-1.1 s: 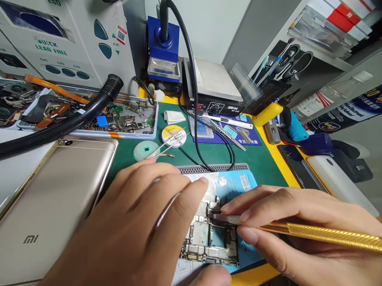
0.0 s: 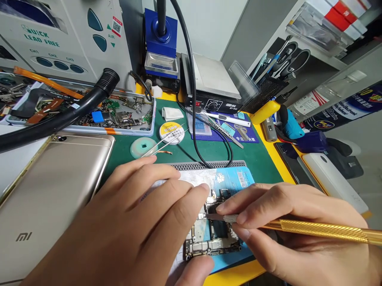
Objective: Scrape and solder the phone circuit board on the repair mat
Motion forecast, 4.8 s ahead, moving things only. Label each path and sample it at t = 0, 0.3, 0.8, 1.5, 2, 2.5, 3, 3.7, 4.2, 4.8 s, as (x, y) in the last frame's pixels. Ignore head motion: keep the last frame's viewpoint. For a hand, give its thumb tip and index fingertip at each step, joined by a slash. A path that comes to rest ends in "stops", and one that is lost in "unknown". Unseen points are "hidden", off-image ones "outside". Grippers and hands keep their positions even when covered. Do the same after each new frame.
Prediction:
gold-handled craft knife: (301, 227) (300, 224) (300, 220) (302, 214) (300, 215) (304, 200) (316, 187) (305, 215) (298, 210) (297, 208)
phone circuit board: (210, 226) (211, 226) (211, 226) (212, 226) (209, 225) (209, 225) (208, 212) (205, 221) stops
left hand: (194, 222)/(205, 200) (195, 219)/(206, 195) (206, 232)/(206, 198) (195, 220)/(206, 194) (195, 234)/(215, 205) (194, 232)/(202, 196) (216, 229)/(194, 176) (189, 231)/(201, 193) (182, 220)/(206, 190) (194, 231)/(212, 191)
right hand: (226, 216)/(239, 239) (184, 230)/(198, 208) (153, 253)/(181, 197) (224, 219)/(240, 241) (222, 219)/(239, 242) (221, 218)/(247, 227) (211, 215)/(244, 203) (223, 215)/(232, 228) (219, 209)/(224, 225) (228, 207)/(228, 228)

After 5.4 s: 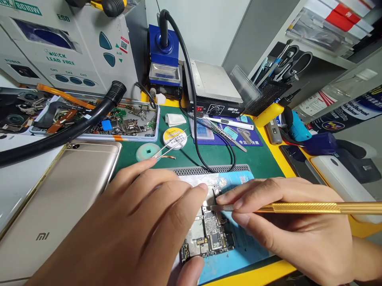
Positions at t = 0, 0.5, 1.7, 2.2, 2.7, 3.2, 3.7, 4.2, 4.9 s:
gold-handled craft knife: (298, 208) (298, 214) (296, 199) (294, 196) (298, 198) (293, 213) (298, 217) stops
left hand: (190, 227)/(207, 197) (195, 228)/(208, 201) (191, 233)/(215, 199) (192, 227)/(209, 200) (191, 225)/(206, 202) (187, 225)/(207, 199) (191, 231)/(206, 201) (199, 234)/(208, 200) (197, 241)/(220, 206)
right hand: (230, 211)/(235, 227) (227, 215)/(229, 234) (217, 206)/(223, 213) (216, 212)/(228, 214) (220, 207)/(228, 216) (164, 230)/(184, 189) (234, 212)/(233, 232) (235, 218)/(238, 241) (229, 217)/(232, 238)

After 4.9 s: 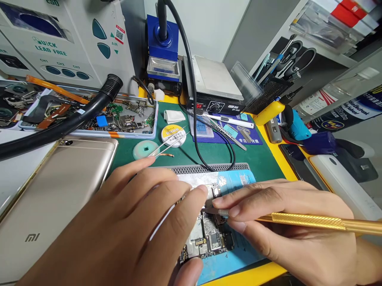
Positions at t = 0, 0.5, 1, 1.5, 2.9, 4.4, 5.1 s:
gold-handled craft knife: (298, 219) (300, 208) (311, 242) (316, 215) (308, 236) (311, 240) (310, 236)
phone circuit board: (205, 227) (205, 227) (208, 240) (216, 240) (214, 228) stops
left hand: (196, 240)/(219, 206) (182, 227)/(204, 200) (182, 239)/(200, 199) (201, 235)/(215, 200) (192, 230)/(208, 205) (189, 230)/(208, 207) (189, 227)/(208, 202)
right hand: (229, 217)/(232, 239) (222, 212)/(232, 226) (237, 228)/(239, 233) (234, 208)/(249, 225) (225, 216)/(237, 243) (226, 224)/(240, 249) (185, 235)/(194, 218)

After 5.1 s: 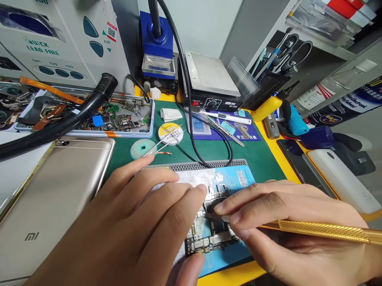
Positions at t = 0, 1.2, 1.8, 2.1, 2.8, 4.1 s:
gold-handled craft knife: (301, 227) (303, 231) (297, 217) (296, 218) (302, 218) (230, 140)
phone circuit board: (211, 223) (212, 224) (212, 223) (212, 223) (213, 224) (207, 216)
left hand: (186, 223)/(205, 198) (183, 222)/(203, 196) (182, 220)/(204, 196) (183, 224)/(207, 201) (183, 221)/(202, 201) (173, 222)/(199, 200)
right hand: (181, 231)/(189, 213) (224, 217)/(236, 243) (228, 215)/(226, 239) (232, 213)/(231, 239) (233, 215)/(234, 237) (224, 149)/(226, 138)

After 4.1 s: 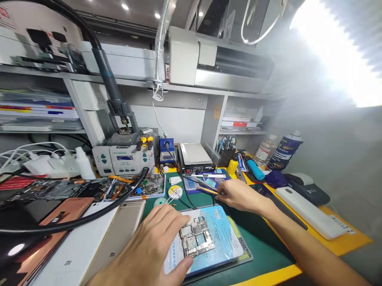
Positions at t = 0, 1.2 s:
left hand: (179, 253)/(191, 225) (203, 261)/(195, 229)
right hand: (211, 197)/(212, 190) (165, 154)/(170, 153)

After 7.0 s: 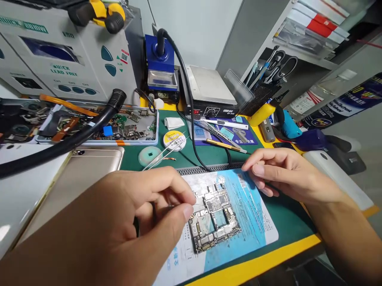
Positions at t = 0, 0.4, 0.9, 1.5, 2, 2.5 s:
thin piece of solder wire: hidden (177, 210) (182, 206) (189, 201) (201, 201) (202, 200)
left hand: (182, 203)/(179, 221) (190, 199)/(188, 220) (205, 198)/(202, 194) (201, 201)/(194, 180) (222, 213)/(191, 204) (190, 194)/(180, 205)
right hand: (246, 169)/(243, 175) (243, 167)/(243, 175) (229, 195)/(235, 184) (182, 237)/(197, 215) (186, 233)/(200, 204) (193, 229)/(212, 202)

